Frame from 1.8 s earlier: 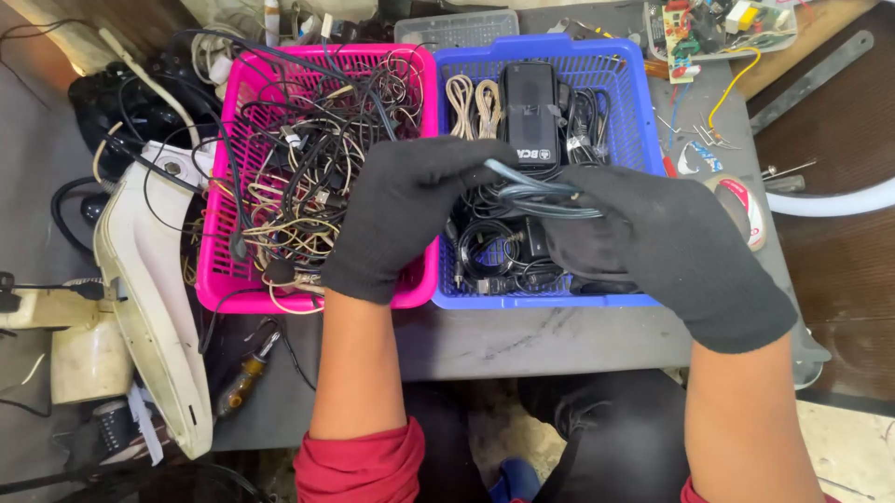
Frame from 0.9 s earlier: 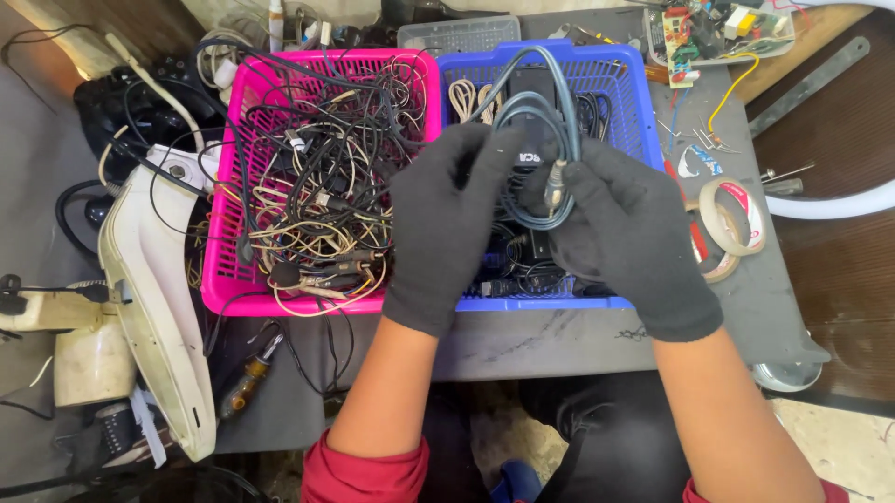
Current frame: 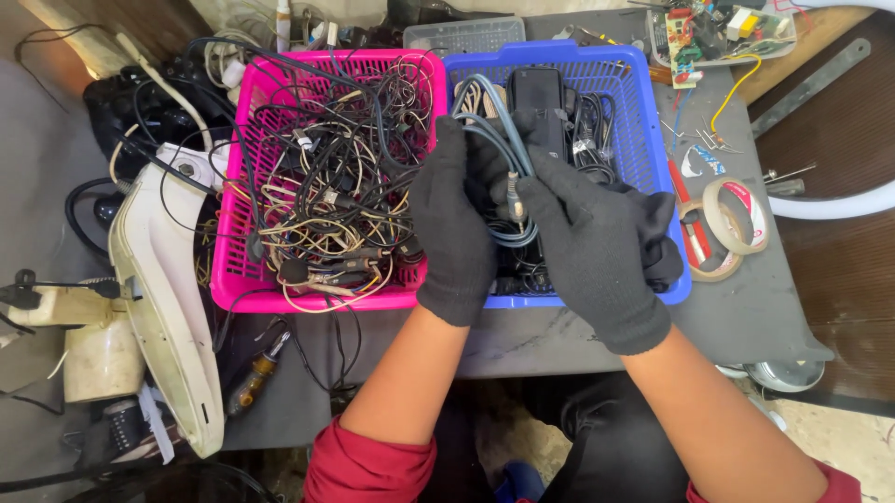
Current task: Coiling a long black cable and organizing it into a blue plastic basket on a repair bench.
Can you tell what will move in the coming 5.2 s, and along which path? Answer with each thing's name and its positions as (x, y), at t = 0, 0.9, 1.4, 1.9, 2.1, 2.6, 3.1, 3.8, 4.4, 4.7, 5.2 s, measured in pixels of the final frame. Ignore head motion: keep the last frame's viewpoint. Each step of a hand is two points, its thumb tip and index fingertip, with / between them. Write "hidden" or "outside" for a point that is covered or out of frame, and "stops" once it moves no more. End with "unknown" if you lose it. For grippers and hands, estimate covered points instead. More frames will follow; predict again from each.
long blue-gray cable: (506, 156) (502, 167) (509, 158) (496, 135) (500, 147) (504, 163) (508, 155) (506, 142) (528, 150) stops
left hand: (448, 122)/(510, 132) (471, 104)/(500, 131) (493, 122)/(500, 152) (538, 141)/(517, 191) (518, 131)/(493, 181) (510, 130)/(525, 132) (525, 131)/(546, 131) (522, 134)/(544, 139) (491, 113)/(518, 150) (501, 125)/(518, 158) (505, 131)/(528, 151)
right hand: (527, 179)/(518, 151) (534, 178)/(525, 182) (531, 187)/(523, 177) (543, 202)/(528, 174) (528, 220)/(514, 179) (507, 249)/(498, 164) (518, 239)/(523, 209) (520, 205)/(540, 159) (547, 178)/(564, 151) (552, 178)/(565, 159) (558, 182)/(575, 164)

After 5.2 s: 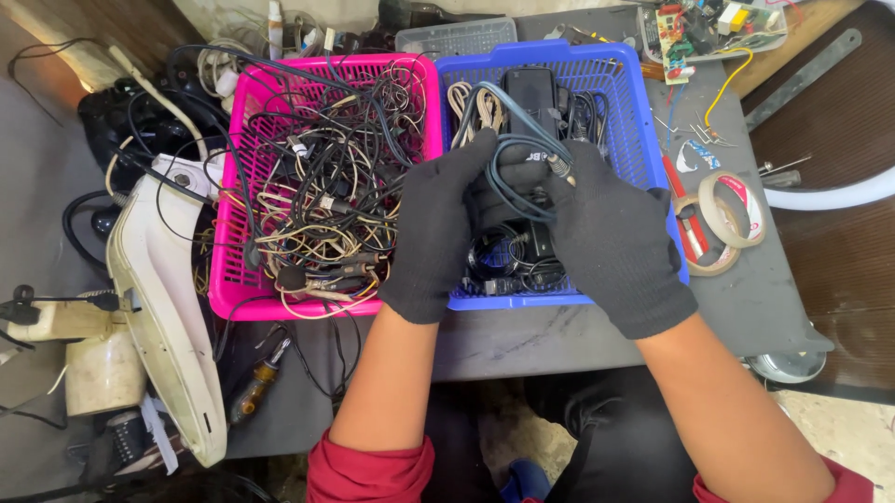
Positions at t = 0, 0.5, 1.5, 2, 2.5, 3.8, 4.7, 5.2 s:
long blue-gray cable: (524, 154) (515, 147) (488, 161) (487, 162) (482, 154) (486, 170) (467, 178) (462, 171)
left hand: (494, 132)/(519, 151) (468, 126)/(490, 157) (411, 134)/(406, 192) (406, 131)/(404, 189) (397, 134)/(400, 198) (434, 139)/(478, 165) (395, 141)/(418, 190) (412, 141)/(437, 187)
right hand: (550, 181)/(566, 162) (522, 176)/(546, 145) (517, 194)/(508, 179) (518, 200)/(504, 191) (527, 193)/(506, 172) (488, 190)/(513, 166) (497, 188)/(491, 181) (466, 209)/(492, 203)

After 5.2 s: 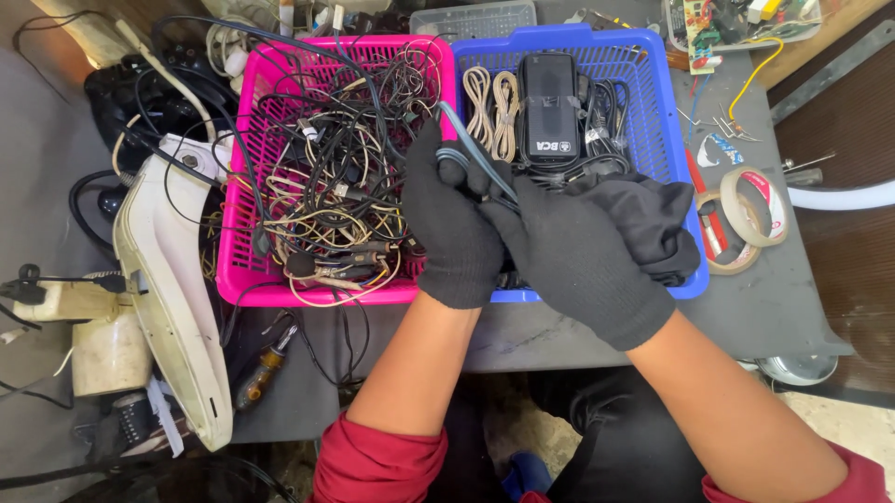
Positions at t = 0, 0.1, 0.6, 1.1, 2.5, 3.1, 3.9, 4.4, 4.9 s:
long blue-gray cable: (478, 161) (480, 161) (490, 158) (486, 157) (520, 153) (524, 202) (534, 192) (568, 162) (625, 120)
left hand: (426, 128)/(452, 177) (426, 130)/(452, 180) (433, 125)/(451, 170) (444, 122)/(476, 146) (547, 129)/(551, 161) (503, 111)/(532, 146) (490, 117)/(532, 124) (429, 103)/(483, 110) (341, 124)/(402, 189)
right hand: (482, 200)/(508, 194) (482, 194)/(506, 201) (485, 203)/(508, 204) (492, 212)/(513, 209) (508, 204)/(532, 241) (518, 223)/(548, 269) (532, 211)/(564, 269) (567, 188)/(604, 244) (611, 181)/(613, 138)

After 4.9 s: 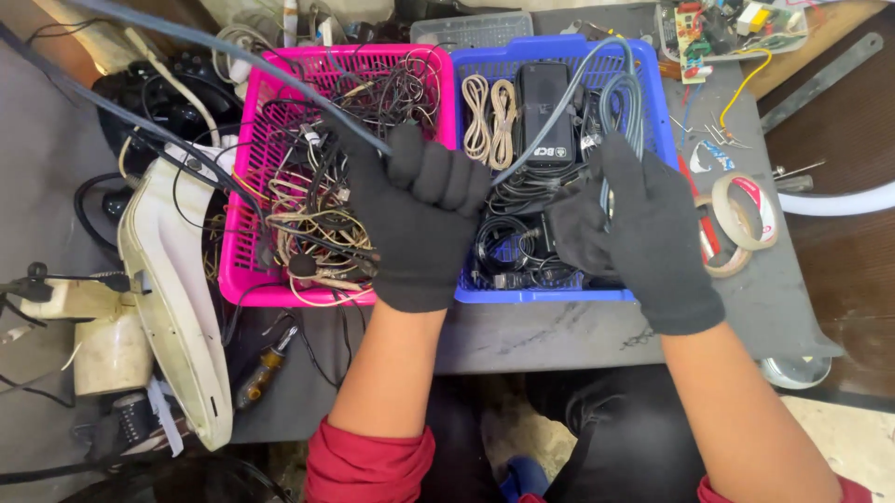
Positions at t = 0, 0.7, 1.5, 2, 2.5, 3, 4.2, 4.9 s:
long blue-gray cable: (615, 126) (617, 148) (693, 95) (737, 100) (686, 113) (541, 179) (532, 204) (541, 192)
left hand: (345, 128)/(402, 191) (534, 124)/(546, 148) (570, 200)/(559, 148) (465, 295)/(580, 271) (375, 111)/(411, 181) (513, 181)/(566, 100) (474, 181)/(505, 144) (483, 170)/(517, 132)
right hand: (604, 185)/(605, 144) (628, 115)/(607, 137) (696, 73)/(667, 115) (755, 71)/(703, 104) (704, 83)/(663, 119) (509, 196)/(528, 205) (539, 221)/(568, 215) (543, 210)/(571, 236)

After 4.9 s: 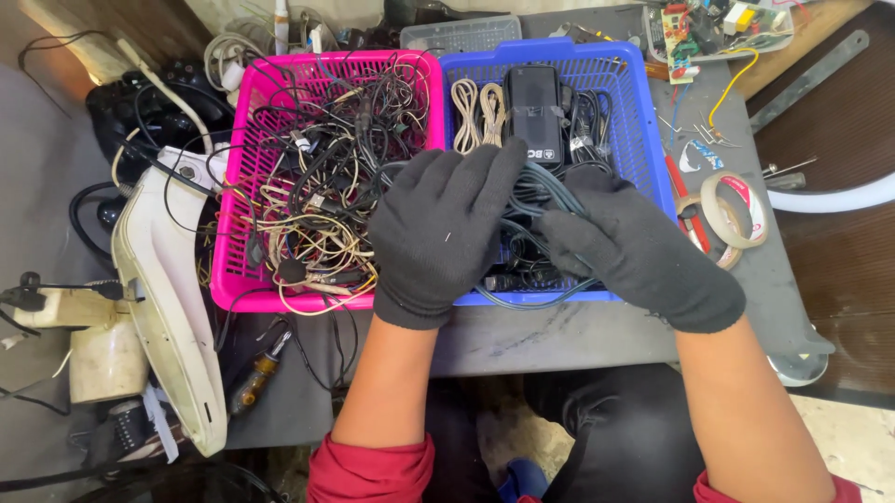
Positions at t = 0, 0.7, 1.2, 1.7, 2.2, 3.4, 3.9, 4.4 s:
long blue-gray cable: (543, 198) (562, 176) (573, 164) (556, 171) (556, 160) (562, 151) (603, 142) (650, 132)
left hand: (483, 178)/(518, 139) (514, 169)/(512, 143) (514, 210)/(521, 118) (491, 173)/(498, 148) (527, 180)/(521, 134) (512, 178)/(508, 111) (525, 169)/(520, 126) (566, 212)/(595, 217)
right hand: (545, 217)/(573, 242) (568, 181)/(589, 230) (572, 170)/(578, 221) (551, 180)/(564, 234) (551, 182)/(554, 206) (530, 157)/(546, 170) (573, 151)/(584, 225) (638, 115)/(605, 132)

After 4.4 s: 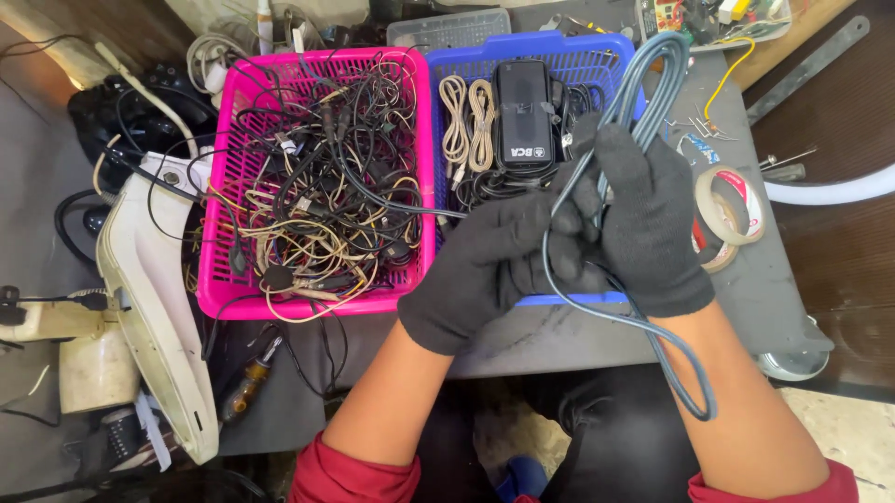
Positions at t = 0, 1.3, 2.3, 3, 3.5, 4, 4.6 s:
long blue-gray cable: (629, 133) (591, 135) (589, 150) (560, 153) (437, 203) (440, 217) (432, 228)
left hand: (547, 216)/(577, 221) (562, 213)/(553, 210) (548, 228)/(543, 237) (460, 188)/(475, 125) (467, 183)/(485, 242) (442, 166)/(465, 213) (405, 150)/(428, 221)
right hand: (617, 116)/(585, 133) (563, 125)/(543, 142) (567, 147)/(543, 180) (538, 179)/(513, 198) (461, 246)/(446, 236) (483, 210)/(470, 256) (449, 223)/(426, 233)

